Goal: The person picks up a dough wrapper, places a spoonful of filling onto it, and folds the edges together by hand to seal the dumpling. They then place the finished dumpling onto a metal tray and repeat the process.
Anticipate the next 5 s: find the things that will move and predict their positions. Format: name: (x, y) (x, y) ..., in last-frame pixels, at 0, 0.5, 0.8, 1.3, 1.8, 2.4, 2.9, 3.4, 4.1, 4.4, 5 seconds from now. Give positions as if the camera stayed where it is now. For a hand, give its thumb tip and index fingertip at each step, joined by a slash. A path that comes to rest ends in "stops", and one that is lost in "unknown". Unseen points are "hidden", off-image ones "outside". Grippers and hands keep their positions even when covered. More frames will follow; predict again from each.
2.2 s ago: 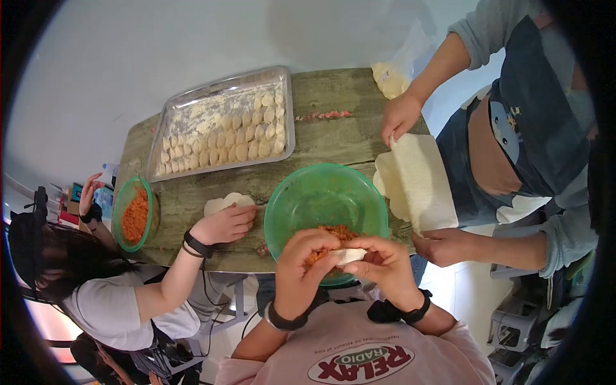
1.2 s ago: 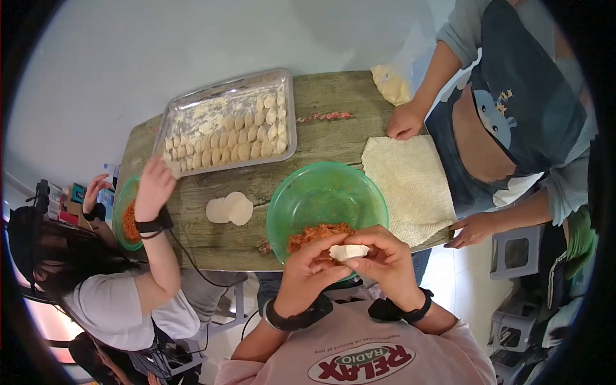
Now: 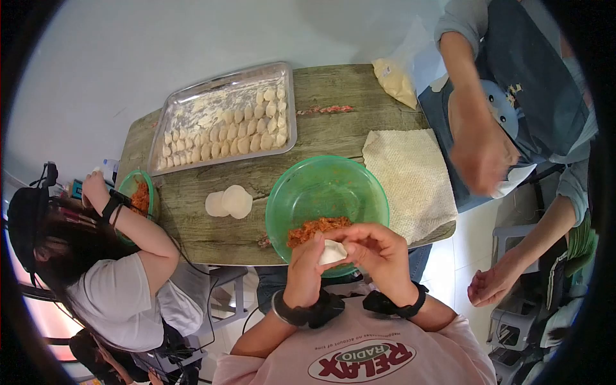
folded dumpling: (333, 252) (337, 252) (336, 260) (336, 259) (269, 197) (232, 101) hidden hidden (252, 99) stops
left hand: (313, 233)/(341, 231) (316, 227)/(347, 222) (324, 236)/(352, 232) (321, 230)/(354, 226) (261, 192)/(278, 177) (230, 94)/(237, 89) (248, 97)/(244, 92) (247, 101)/(243, 104) (245, 91)/(243, 90) (261, 63)/(262, 61) (255, 210)/(264, 188)
right hand: (350, 248)/(346, 232) (342, 225)/(321, 219) (333, 235)/(318, 240) (332, 234)/(318, 238) (433, 204)/(429, 193) (420, 214)/(430, 201) (423, 211)/(434, 201) (422, 211)/(433, 202) (420, 211)/(429, 201) (416, 214)/(423, 204) (396, 249)/(401, 237)

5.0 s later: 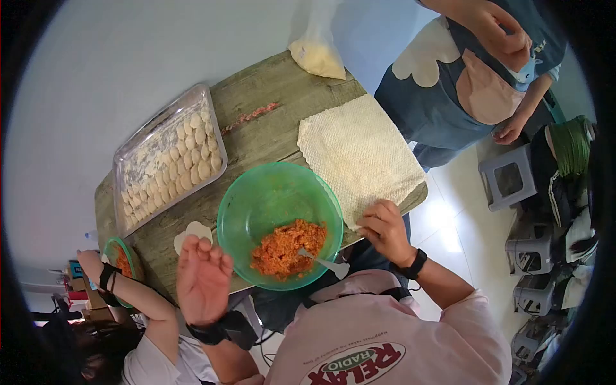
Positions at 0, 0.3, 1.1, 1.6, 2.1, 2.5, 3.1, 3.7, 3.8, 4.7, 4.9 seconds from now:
round dough wrapper: hidden hidden hidden hidden (375, 177) (263, 251) (246, 262) (233, 267) (231, 270) stops
metal spoon: (323, 262) (323, 262) (323, 262) (323, 262) (323, 262) (323, 262) (323, 262) (312, 255) (313, 252) (333, 249) (316, 251)
cream woven cloth: (361, 157) (354, 148) (351, 140) (351, 140) (351, 140) (347, 143) (348, 146) (350, 161) stops
left hand: (189, 259)/(191, 236) (202, 272)/(204, 257) (219, 268)/(222, 256) (217, 268)/(219, 258) (242, 257)/(254, 243) (250, 245)/(267, 225) (233, 261)/(243, 243) (220, 268)/(227, 248) (218, 269)/(225, 251) (224, 269)/(227, 254) (223, 272)/(226, 257)
right hand: (363, 235)/(363, 223) (373, 181)/(374, 176) (388, 202)/(387, 188) (382, 189)/(382, 182) (384, 170)/(374, 163) (362, 168)/(362, 147) (372, 183)/(367, 164) (328, 272)/(314, 265) (326, 265)/(316, 256) (335, 248)/(334, 249) (322, 249)/(322, 246)

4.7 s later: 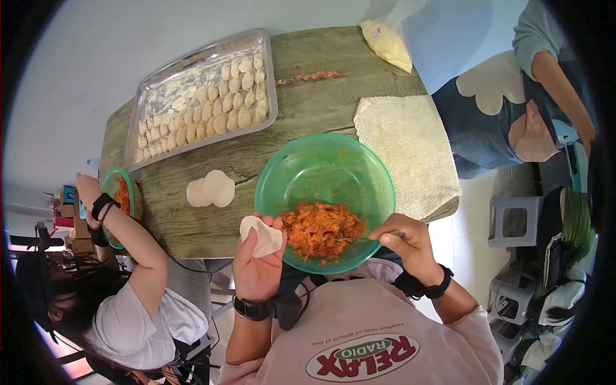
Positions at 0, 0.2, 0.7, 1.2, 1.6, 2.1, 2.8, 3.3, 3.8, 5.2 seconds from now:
round dough wrapper: (261, 236) (260, 239) (263, 242) (264, 243) (265, 243) (269, 237) (309, 228) (309, 232) (290, 230) (274, 237)
metal spoon: (371, 237) (354, 235) (366, 233) (366, 240) (368, 237) (370, 223) (339, 245) (354, 242) (376, 229) (366, 234)
right hand: (380, 237)/(376, 237) (369, 235)/(366, 231) (380, 225)/(376, 230) (383, 241)/(378, 240) (382, 230)/(374, 236) (402, 209)/(390, 216) (359, 276)/(350, 265) (384, 259)/(376, 245) (414, 235)/(401, 229) (382, 238)/(380, 235)

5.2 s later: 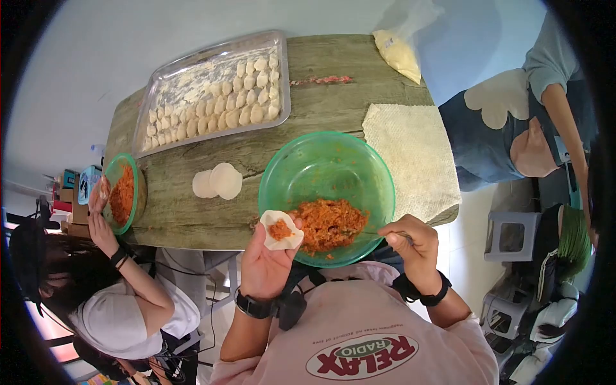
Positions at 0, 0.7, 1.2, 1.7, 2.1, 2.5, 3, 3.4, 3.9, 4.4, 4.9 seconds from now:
round dough wrapper: (281, 230) (281, 232) (281, 232) (294, 229) (326, 226) (328, 228) (331, 231) (331, 230) (332, 228) (332, 226) (329, 223)
metal spoon: (371, 233) (367, 237) (359, 240) (373, 225) (380, 221) (367, 239) (365, 251) (366, 250) (375, 236) (367, 249) (360, 251)
left hand: (255, 226)/(276, 212) (257, 228)/(277, 215) (258, 228)/(276, 213) (270, 224)/(293, 210) (302, 217)/(330, 205) (303, 217)/(333, 204) (309, 221)/(332, 207) (307, 220)/(331, 204) unknown
right hand: (387, 236)/(384, 233) (386, 231)/(378, 236) (381, 232)/(372, 238) (405, 213)/(392, 219) (426, 220)/(408, 218) (396, 261)/(393, 250) (387, 273)/(382, 264) (392, 270)/(388, 259) (399, 257)/(396, 242) (393, 265)/(389, 253) (390, 269)/(387, 258)

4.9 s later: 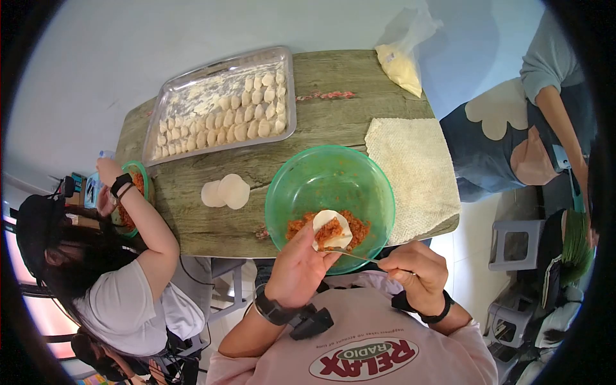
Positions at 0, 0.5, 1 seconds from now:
metal spoon: (359, 256) (364, 251) (367, 245)

